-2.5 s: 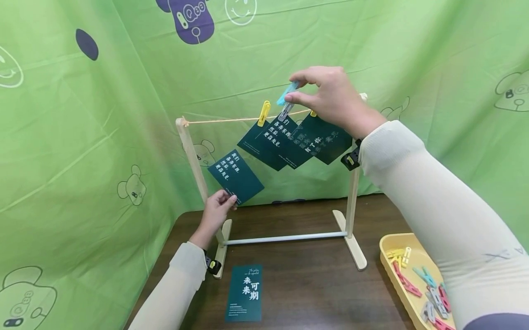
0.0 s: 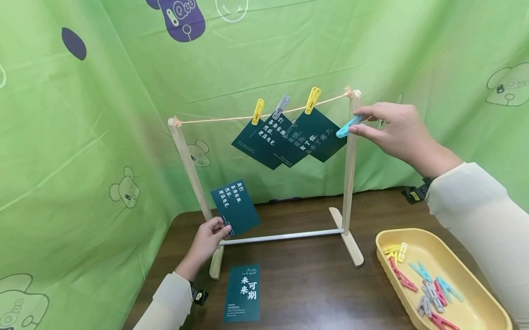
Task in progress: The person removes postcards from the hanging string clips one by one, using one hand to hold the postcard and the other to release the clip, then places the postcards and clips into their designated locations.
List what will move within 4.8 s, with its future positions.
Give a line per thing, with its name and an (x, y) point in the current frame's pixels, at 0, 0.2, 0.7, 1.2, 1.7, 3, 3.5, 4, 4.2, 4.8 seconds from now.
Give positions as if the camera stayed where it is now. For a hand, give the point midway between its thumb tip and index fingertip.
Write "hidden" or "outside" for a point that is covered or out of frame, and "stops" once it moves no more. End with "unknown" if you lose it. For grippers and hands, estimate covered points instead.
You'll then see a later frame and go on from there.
dark green postcard with three lines of white text: (236, 207) (236, 212) (236, 219) (236, 228) (240, 238) (240, 270) (238, 278) (238, 286) (239, 288) (242, 291)
light blue clothespin: (348, 126) (354, 132) (365, 144) (376, 158) (380, 167) (405, 219) (414, 244) (419, 255) (422, 259) (420, 262)
left hand: (234, 230) (234, 234) (233, 240) (232, 248) (233, 255) (232, 286) (231, 290) (230, 293) (230, 295) (231, 300)
right hand: (359, 125) (365, 130) (376, 141) (388, 158) (392, 165) (411, 217) (418, 242) (420, 251) (423, 255) (422, 258)

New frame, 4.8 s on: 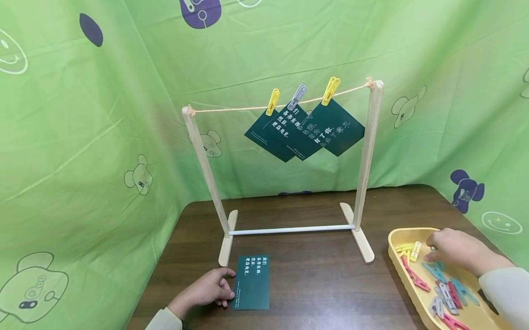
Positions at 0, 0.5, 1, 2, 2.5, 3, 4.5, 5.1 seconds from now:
left hand: (240, 290) (241, 289) (241, 283) (241, 238) (246, 225) (247, 216) (253, 183) (261, 177)
right hand: (437, 260) (439, 262) (436, 255) (410, 210) (392, 191) (383, 173) (354, 135) (339, 116)

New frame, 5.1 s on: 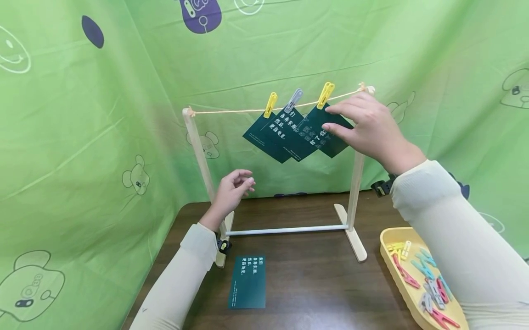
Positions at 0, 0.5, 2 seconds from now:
left hand: (258, 177) (263, 173) (276, 163)
right hand: (333, 119) (320, 109) (284, 90)

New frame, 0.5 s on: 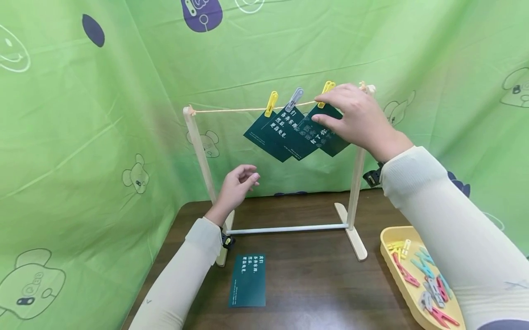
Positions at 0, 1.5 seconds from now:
left hand: (263, 172) (277, 162)
right hand: (321, 108) (285, 89)

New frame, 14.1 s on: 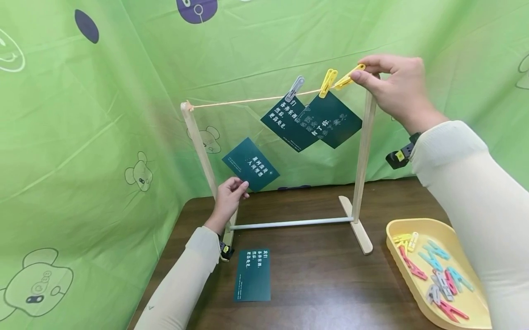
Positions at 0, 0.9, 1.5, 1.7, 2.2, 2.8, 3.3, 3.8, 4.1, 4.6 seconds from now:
dark green postcard with two lines of white text: hidden (243, 177) (244, 184) (243, 186) (242, 191) (241, 201) (242, 211) (241, 216) (242, 219) (244, 227)
yellow clothespin: hidden (393, 78) (400, 95) (401, 102) (406, 111) (414, 129) (416, 142) (417, 159) (420, 169) (419, 183)

